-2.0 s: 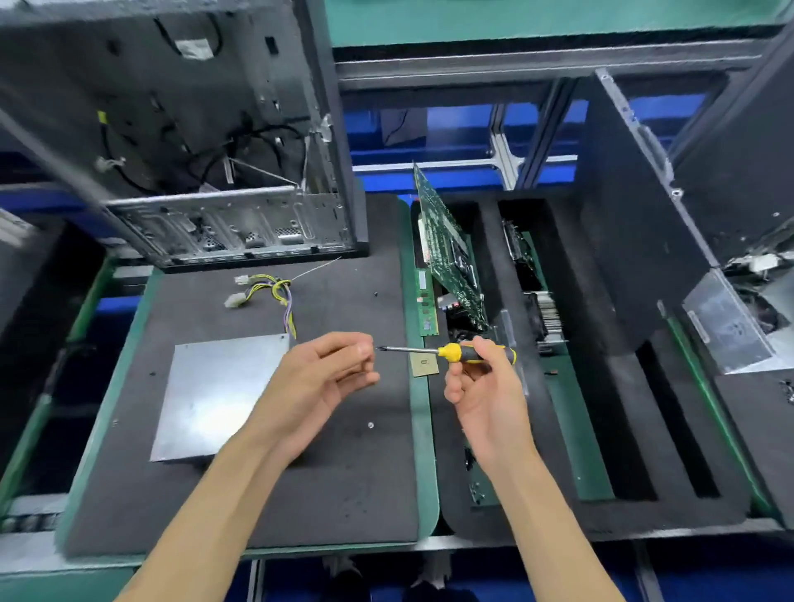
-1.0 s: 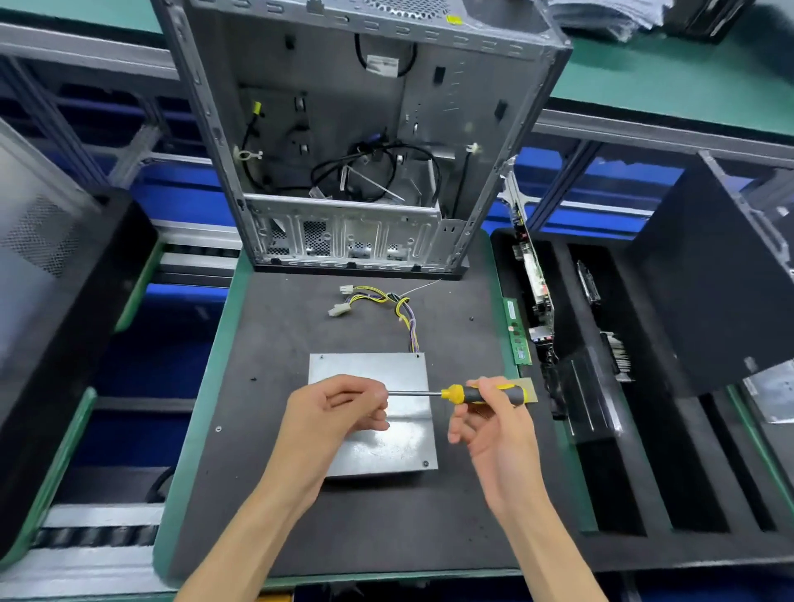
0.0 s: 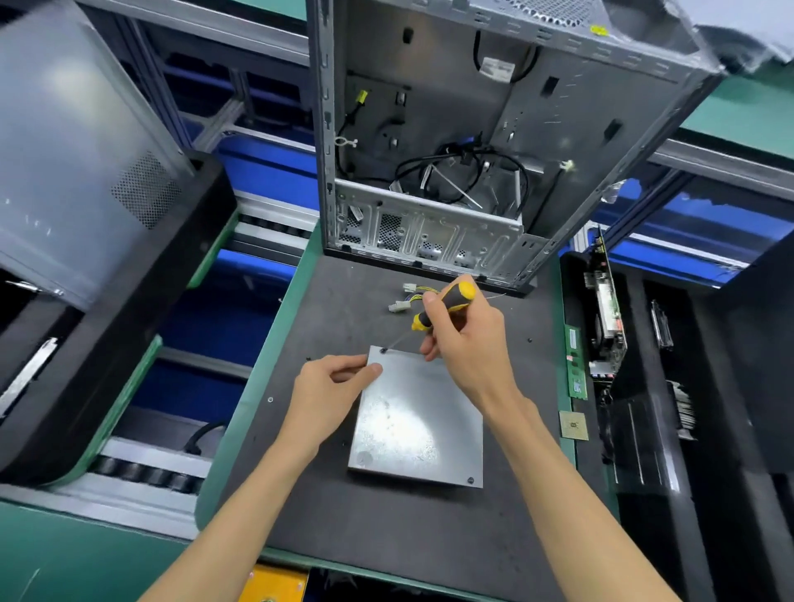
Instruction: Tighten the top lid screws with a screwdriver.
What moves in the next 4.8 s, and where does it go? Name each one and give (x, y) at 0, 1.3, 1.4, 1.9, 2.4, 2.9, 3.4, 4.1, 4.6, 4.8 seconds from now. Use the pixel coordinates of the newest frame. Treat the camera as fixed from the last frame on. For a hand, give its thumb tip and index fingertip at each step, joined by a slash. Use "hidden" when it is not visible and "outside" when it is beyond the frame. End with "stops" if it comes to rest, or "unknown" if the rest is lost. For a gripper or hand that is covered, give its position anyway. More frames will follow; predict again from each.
yellow and gray screwdriver: (426, 319) (403, 304) (403, 301) (409, 301) (386, 297) (409, 297) (387, 294) (398, 298) (402, 298) (411, 291)
left hand: (376, 366)/(371, 358) (422, 297)/(432, 277) (405, 292)/(433, 276) (420, 297)/(436, 274) (411, 296)/(433, 266) (411, 289)/(416, 266) (394, 291)/(413, 261) (411, 293)/(429, 266) (410, 304)/(434, 266) (382, 277)/(394, 248)
right hand: (427, 294)/(439, 314) (385, 311)/(387, 288) (384, 308)/(384, 301) (388, 305)/(383, 308) (385, 309)/(375, 299) (396, 301)/(402, 304) (375, 308)/(383, 309) (378, 305)/(416, 311) (384, 310)/(416, 315) (397, 288)/(421, 307)

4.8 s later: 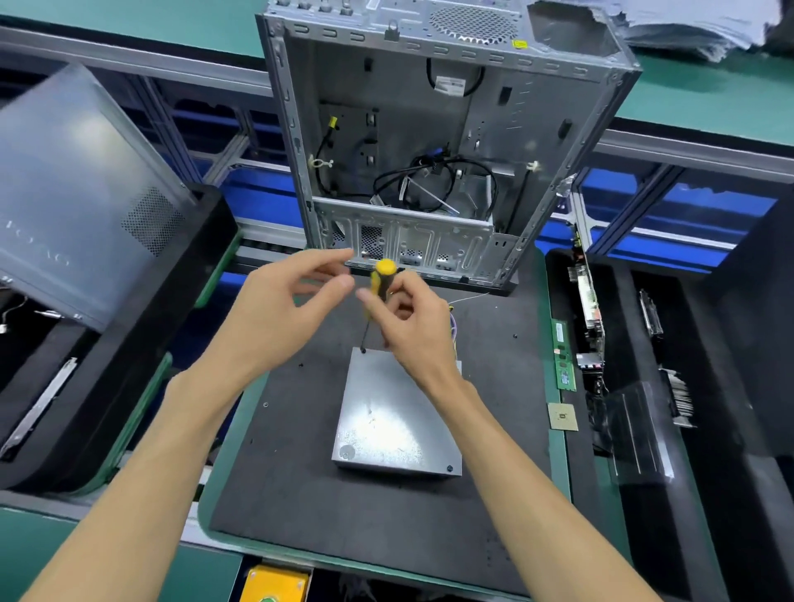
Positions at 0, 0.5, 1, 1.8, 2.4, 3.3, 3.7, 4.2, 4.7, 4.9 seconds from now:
yellow and gray screwdriver: (377, 292) (298, 335) (322, 330) (402, 332) (441, 348) (614, 427) (627, 437) (637, 401) (614, 375) (592, 365)
small metal screw: hidden (495, 471) (495, 471) hidden hidden (545, 473) (576, 448) (622, 409) (564, 391) (552, 385)
left hand: (344, 279)/(354, 253) (251, 416)/(253, 408) (270, 402)/(273, 402) (332, 417)/(335, 423) (327, 394)/(333, 394) (526, 461)/(527, 457) (510, 452)/(511, 457) (579, 406)/(590, 403) (524, 389)/(535, 382) (515, 381)/(528, 373)
right hand: (364, 289)/(388, 305) (302, 301)/(296, 324) (327, 298)/(321, 320) (413, 304)/(402, 319) (455, 320)/(441, 339) (626, 407)/(617, 417) (649, 417)/(629, 425) (666, 390)/(641, 393) (648, 360)/(617, 361) (627, 350)/(598, 354)

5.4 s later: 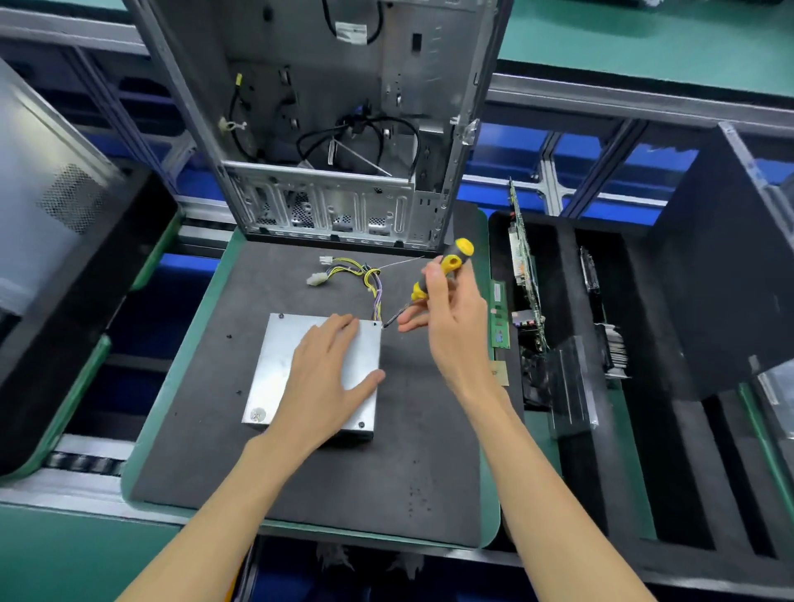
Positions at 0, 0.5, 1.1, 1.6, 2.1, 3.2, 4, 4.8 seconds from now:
yellow and gray screwdriver: (426, 285) (392, 276) (384, 278) (374, 269) (357, 275) (369, 261) (374, 270) (370, 262)
small metal screw: (385, 326) (360, 318) (356, 318) (360, 317) hidden hidden (364, 314) (361, 317)
left hand: (378, 376)/(354, 331) (378, 371)/(356, 326) (378, 368)/(356, 322) (361, 258)/(331, 223) (348, 239)/(371, 229) (373, 254)/(385, 220) (387, 260)/(406, 240) (385, 255)/(399, 230)
right hand: (432, 262)/(426, 276) (391, 255)/(389, 267) (351, 268)/(389, 279) (335, 268)/(385, 297) (368, 294)/(354, 291) (362, 284)/(363, 270) (370, 279)/(388, 278) (371, 280)/(372, 263)

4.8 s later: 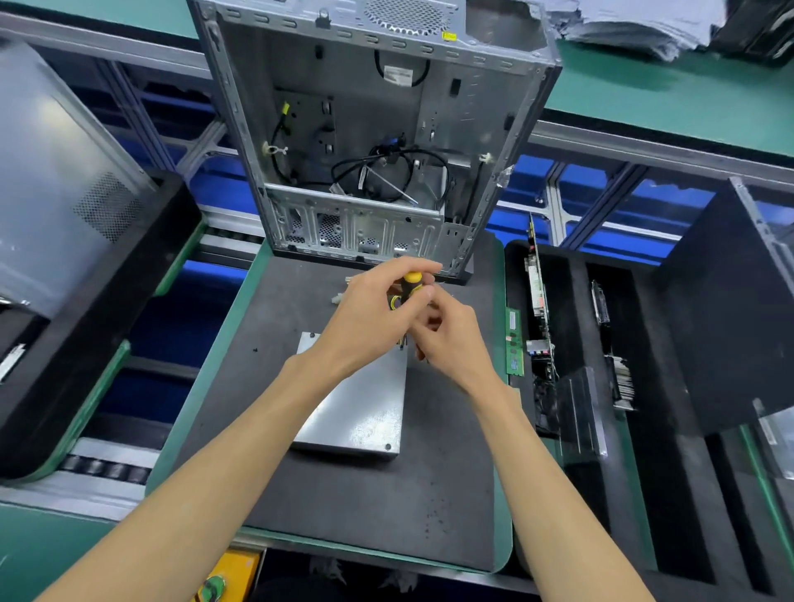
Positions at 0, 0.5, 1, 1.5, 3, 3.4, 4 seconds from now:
yellow and gray screwdriver: (408, 293) (406, 286) (421, 292) (421, 293) (377, 285) (345, 299) (330, 289)
left hand: (426, 290)/(440, 267) (418, 285)/(424, 263) (430, 293)/(445, 263) (424, 285)/(438, 256) (312, 346)/(305, 325) stops
right hand: (407, 309)/(405, 292) (398, 310)/(399, 303) (408, 311)/(408, 302) (414, 307)/(413, 305) (379, 263)/(364, 284) (341, 282)/(331, 305) (307, 291)/(318, 306)

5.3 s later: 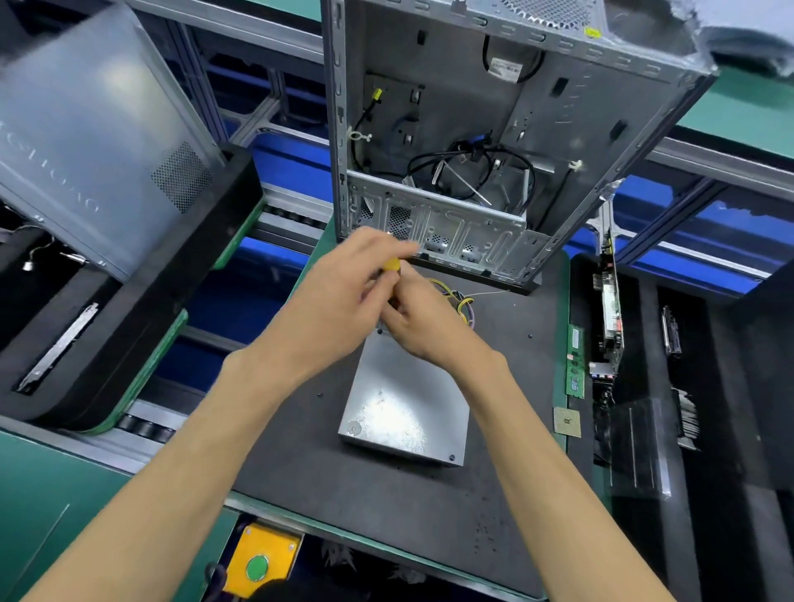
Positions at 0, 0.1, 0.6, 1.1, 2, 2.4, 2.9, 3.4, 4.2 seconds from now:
yellow and gray screwdriver: (390, 274) (393, 284) (390, 294) (391, 292) (393, 284) (387, 302) stops
left hand: (390, 276)/(416, 242) (384, 279)/(416, 255) (426, 266)/(381, 263) (419, 274)/(386, 271) (410, 274)/(390, 272) (404, 273)/(378, 282) (401, 273)/(378, 276) (408, 275)/(386, 276) (394, 280)/(394, 281)
right hand: (366, 291)/(372, 292) (371, 293)/(367, 295) (375, 321)/(373, 322) (379, 318)/(376, 327) (380, 319)/(374, 327) (376, 321)/(369, 322) (377, 320)/(369, 322) (379, 320)/(376, 333) (381, 321)/(379, 342)

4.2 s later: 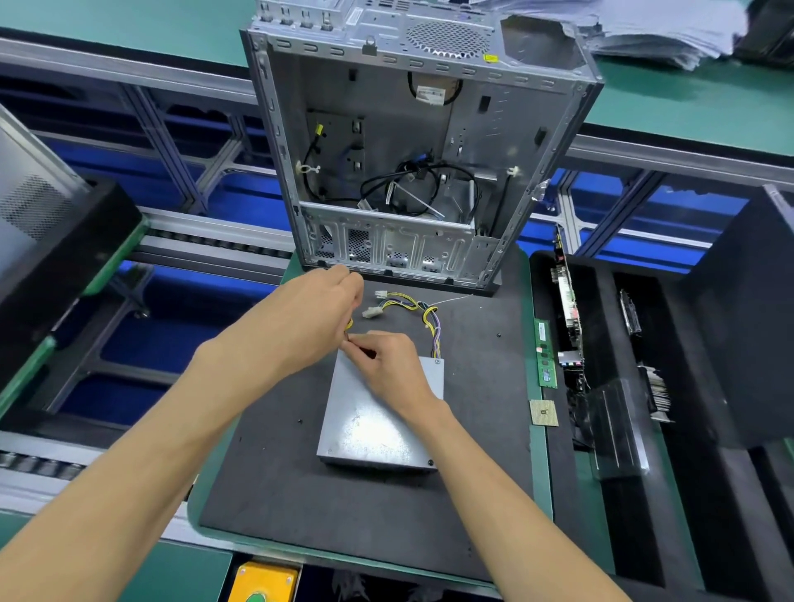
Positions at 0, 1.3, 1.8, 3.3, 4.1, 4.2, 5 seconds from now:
yellow and gray screwdriver: (349, 323) (486, 402) (473, 416) (457, 422) (465, 447) (461, 434) (464, 442)
left hand: (349, 299)/(351, 299) (414, 454)/(414, 426) (414, 460)/(417, 433) (485, 414)/(459, 409) (491, 413)/(464, 405) (474, 434)/(471, 415) (468, 431)/(470, 412)
right hand: (348, 340)/(349, 360) (458, 419)/(449, 435) (448, 431)/(442, 454) (431, 444)/(426, 462) (433, 450)/(448, 473) (437, 447)/(446, 463) (442, 454)/(445, 479)

